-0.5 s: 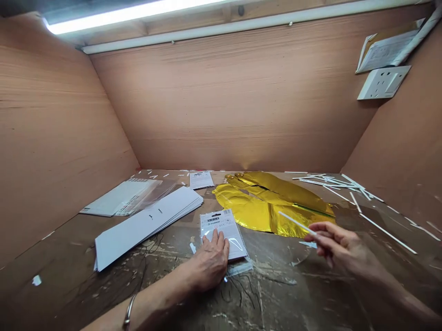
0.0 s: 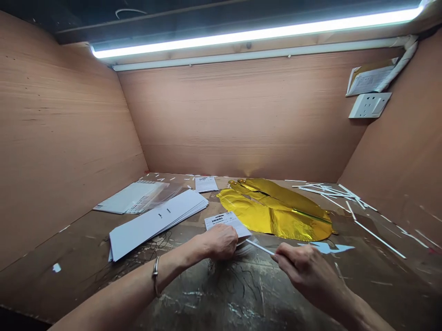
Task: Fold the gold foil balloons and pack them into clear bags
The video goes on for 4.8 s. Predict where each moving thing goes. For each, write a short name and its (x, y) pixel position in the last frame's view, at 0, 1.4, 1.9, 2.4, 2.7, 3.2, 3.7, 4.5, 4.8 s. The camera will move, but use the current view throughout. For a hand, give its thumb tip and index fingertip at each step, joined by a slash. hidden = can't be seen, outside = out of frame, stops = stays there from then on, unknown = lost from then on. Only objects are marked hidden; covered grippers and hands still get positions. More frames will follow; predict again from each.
clear bag with white printed card: (228, 228) (228, 242) (230, 247) (229, 251) (231, 248) (228, 248) (229, 250) (222, 236) (212, 200)
left hand: (232, 244)/(231, 245) (244, 254)/(239, 235) (243, 254)/(238, 233) (243, 260)/(242, 238) (241, 258)/(242, 237) (241, 258)/(242, 238) (226, 318)/(235, 270) (216, 256)/(211, 257) (205, 210)/(201, 204)
right hand: (275, 254)/(282, 269) (255, 270)/(253, 272) (262, 311)/(265, 323) (331, 266)/(322, 249) (282, 261)/(272, 242) unknown

